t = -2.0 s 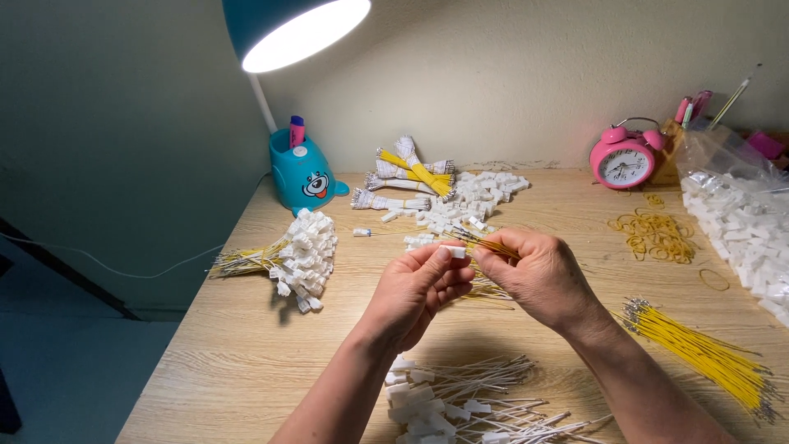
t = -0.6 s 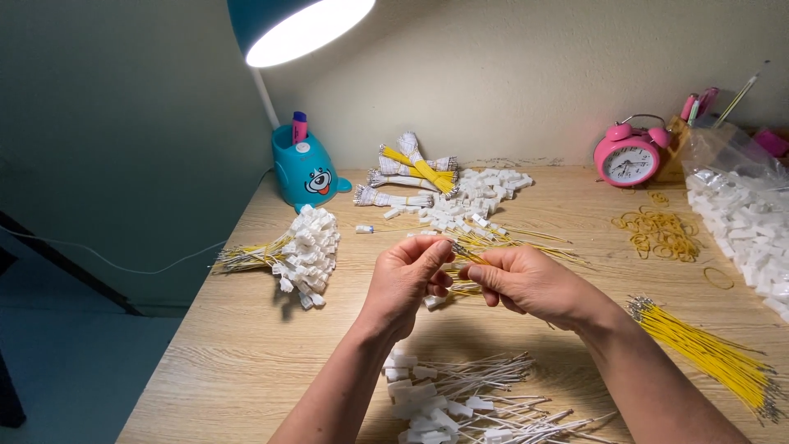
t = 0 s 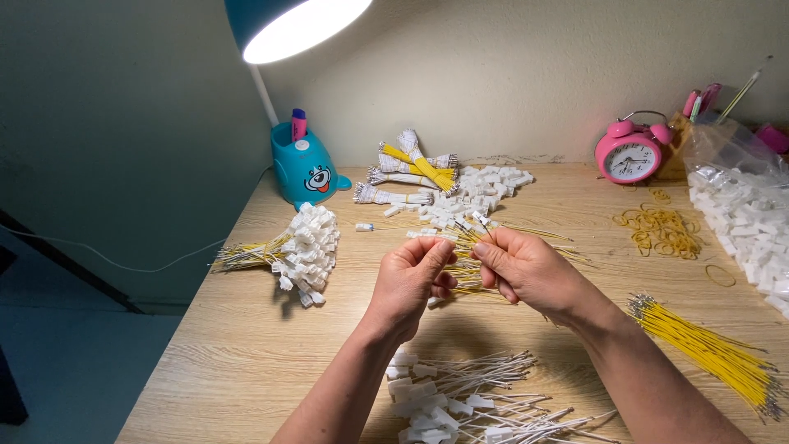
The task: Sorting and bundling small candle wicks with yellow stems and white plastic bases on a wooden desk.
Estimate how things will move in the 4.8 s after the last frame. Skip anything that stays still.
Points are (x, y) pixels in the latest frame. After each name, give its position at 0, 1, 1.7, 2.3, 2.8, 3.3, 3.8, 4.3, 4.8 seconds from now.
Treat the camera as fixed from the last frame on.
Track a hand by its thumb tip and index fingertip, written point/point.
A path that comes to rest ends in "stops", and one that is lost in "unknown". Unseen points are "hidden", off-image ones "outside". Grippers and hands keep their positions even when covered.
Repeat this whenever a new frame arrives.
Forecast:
small bunch of yellow wires: (478, 242) (482, 246) (504, 273) (488, 233) (477, 224) (480, 226) stops
white connector with wire: hidden hidden (404, 358) (426, 236) (436, 232) (440, 234) (448, 237) stops
left hand: (449, 241)/(452, 247) (451, 257)/(454, 254) (401, 365)/(408, 352) (428, 253)/(431, 234) (439, 241)/(440, 221) (443, 246)/(443, 227) (450, 248)/(449, 230) stops
right hand: (475, 243)/(472, 258) (471, 259)/(477, 266) (492, 284)/(493, 285) (470, 249)/(466, 248) (473, 234)/(469, 232) (478, 235)/(476, 237) (473, 240)/(475, 242) (475, 239)/(477, 242) (474, 243)/(469, 243)

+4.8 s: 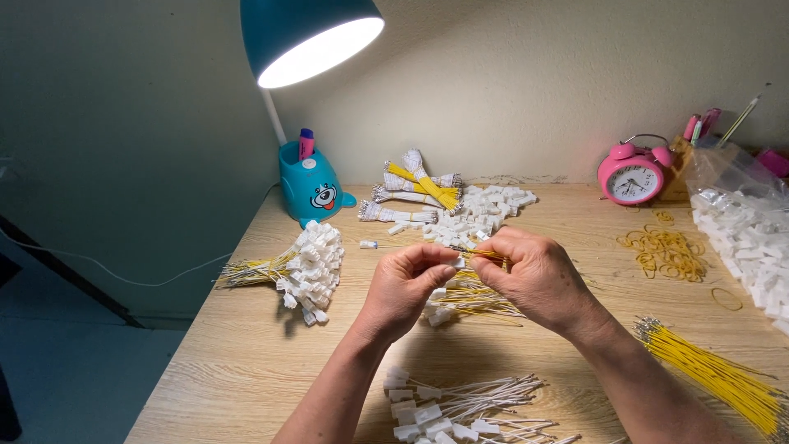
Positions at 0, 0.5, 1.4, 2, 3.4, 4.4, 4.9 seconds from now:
small bunch of yellow wires: (483, 253) (490, 244) (483, 246) (492, 252) (491, 256) (504, 259) (503, 258)
white connector with wire: hidden hidden hidden hidden (397, 334) (452, 271) (455, 271)
left hand: (458, 270)/(457, 252) (451, 271)/(453, 256) (460, 253)/(464, 248) (458, 254)/(462, 254) (394, 334)/(403, 329) (450, 279)/(448, 261) (449, 277)/(451, 264)
right hand: (478, 264)/(474, 264) (489, 252)/(479, 264) (471, 257)/(470, 262) (473, 261)/(472, 253) (486, 270)/(481, 273) (495, 276)/(499, 286) (491, 276)/(498, 284)

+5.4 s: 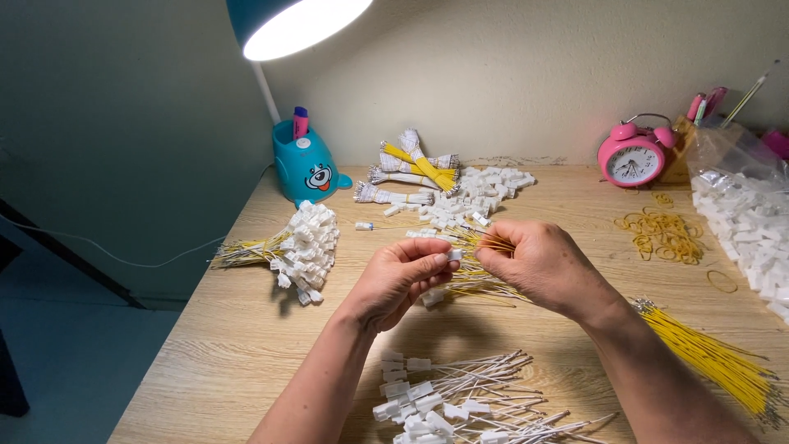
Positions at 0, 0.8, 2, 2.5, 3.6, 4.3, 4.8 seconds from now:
small bunch of yellow wires: (494, 242) (482, 246) (480, 231) (474, 239) (496, 236) (496, 239) (491, 239)
white connector with wire: hidden hidden hidden (419, 362) (448, 253) stops
left hand: (447, 258)/(448, 247) (448, 262)/(450, 252) (456, 244)/(456, 237) (418, 364)/(418, 344) (447, 263)/(449, 246) stops
right hand: (479, 258)/(485, 264) (470, 264)/(470, 266) (465, 242)/(466, 251) (463, 249)/(468, 259) (486, 255)/(483, 258) (488, 255)/(486, 260) (484, 247)/(489, 259)

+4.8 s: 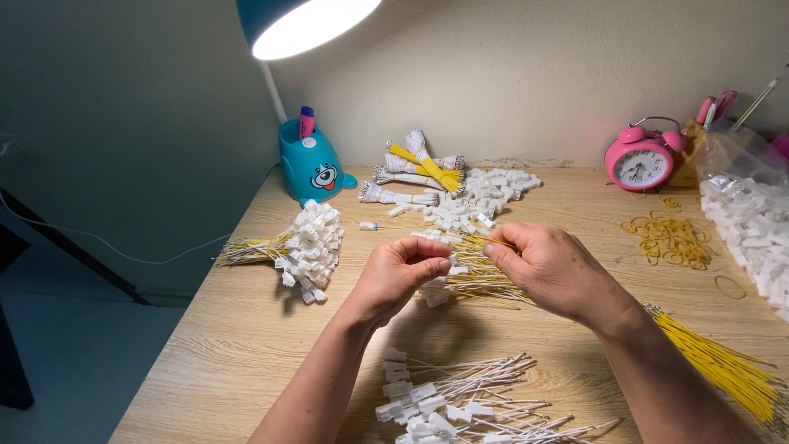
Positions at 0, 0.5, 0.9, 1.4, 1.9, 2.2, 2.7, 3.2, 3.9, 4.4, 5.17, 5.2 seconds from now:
small bunch of yellow wires: (496, 241) (498, 244) (499, 246) (503, 247) (498, 251) (497, 251) (495, 252) (488, 253) (485, 239) (477, 250) (484, 242) (484, 241)
left hand: (454, 265)/(449, 249) (453, 261)/(450, 246) (454, 261)/(449, 247) (450, 261)/(447, 247) (455, 264)/(451, 247) (457, 265)/(451, 248) (457, 265)/(453, 248) (458, 268)/(451, 245) (443, 257)/(441, 241) (461, 247)/(461, 240) (395, 358)/(402, 347) (394, 358)/(403, 348)
right hand: (489, 248)/(494, 260) (488, 256)/(493, 266) (488, 261)/(491, 267) (490, 265)/(494, 271) (482, 265)/(495, 273) (481, 267)/(492, 273) (476, 268)/(484, 275) (471, 269)/(474, 272) (482, 246)/(476, 252) (471, 264)/(468, 266) (475, 257)/(472, 263) (475, 258)/(472, 264)

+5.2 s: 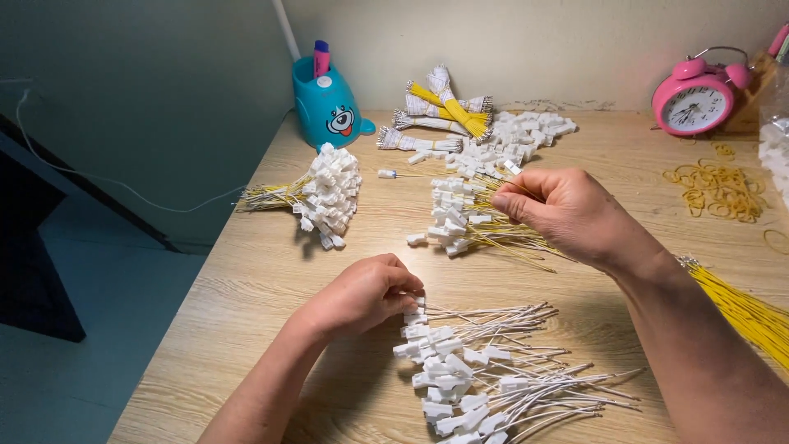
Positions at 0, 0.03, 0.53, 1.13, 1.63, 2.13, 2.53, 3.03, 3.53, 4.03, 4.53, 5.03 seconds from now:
small bunch of yellow wires: (512, 186) (512, 185) (508, 191) (527, 175) (525, 174) (528, 178) (528, 178) (521, 184) (516, 186) (510, 190) (504, 188) (514, 166)
white connector with wire: (418, 301) (418, 301) (416, 307) (429, 205) (475, 192) (477, 194) (480, 195) (482, 196) (484, 198) (482, 197) (480, 199) (448, 219)
left hand: (412, 304)/(420, 293) (412, 304)/(421, 294) (409, 309)/(417, 308) (422, 209)/(432, 201) (469, 201)/(473, 180) (475, 202)/(476, 184) (479, 205)/(478, 186) (478, 204)/(479, 187) (480, 206)/(479, 189) (477, 203)/(478, 188) (479, 202)/(480, 187) (450, 235)/(462, 210)
right hand: (500, 202)/(497, 209) (501, 203)/(497, 210) (494, 205)/(494, 221) (511, 199)/(508, 203) (515, 197)/(515, 201) (516, 195)/(521, 202) (517, 193)/(524, 202) (508, 195)/(518, 201) (503, 196)/(510, 200) (499, 195)/(499, 198) (503, 201)/(499, 206) (523, 177)/(514, 172)

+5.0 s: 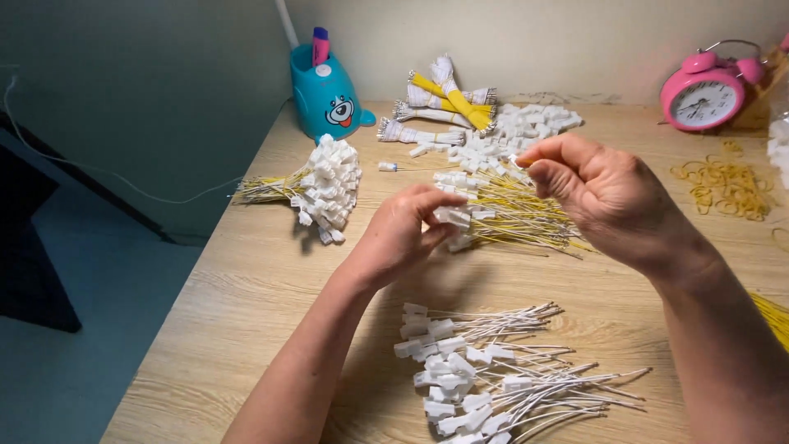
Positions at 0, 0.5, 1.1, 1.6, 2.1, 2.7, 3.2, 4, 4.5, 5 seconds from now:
small bunch of yellow wires: (523, 160) (517, 170) (515, 178) (512, 178) (521, 165) (525, 168) stops
white connector with wire: (415, 310) (418, 311) (423, 318) (426, 310) (476, 170) (489, 174) (488, 177) (492, 177) (501, 185) (500, 182)
left hand: (453, 231)/(466, 205) (409, 313)/(421, 306) (419, 317)/(423, 314) (420, 314)/(435, 311) (473, 163)/(481, 153) (482, 178)/(488, 163) (480, 179)/(490, 164) (483, 181)/(490, 165) (494, 188)/(501, 171) (492, 186)/(498, 169)
right hand: (533, 172)/(522, 167) (525, 180)/(517, 173) (522, 186)/(511, 186) (517, 189)/(508, 195) (530, 171)/(522, 171) (525, 171)/(525, 171) (531, 172)/(532, 177) (531, 177)/(533, 183) (523, 181)/(528, 189) (527, 177)/(523, 176)

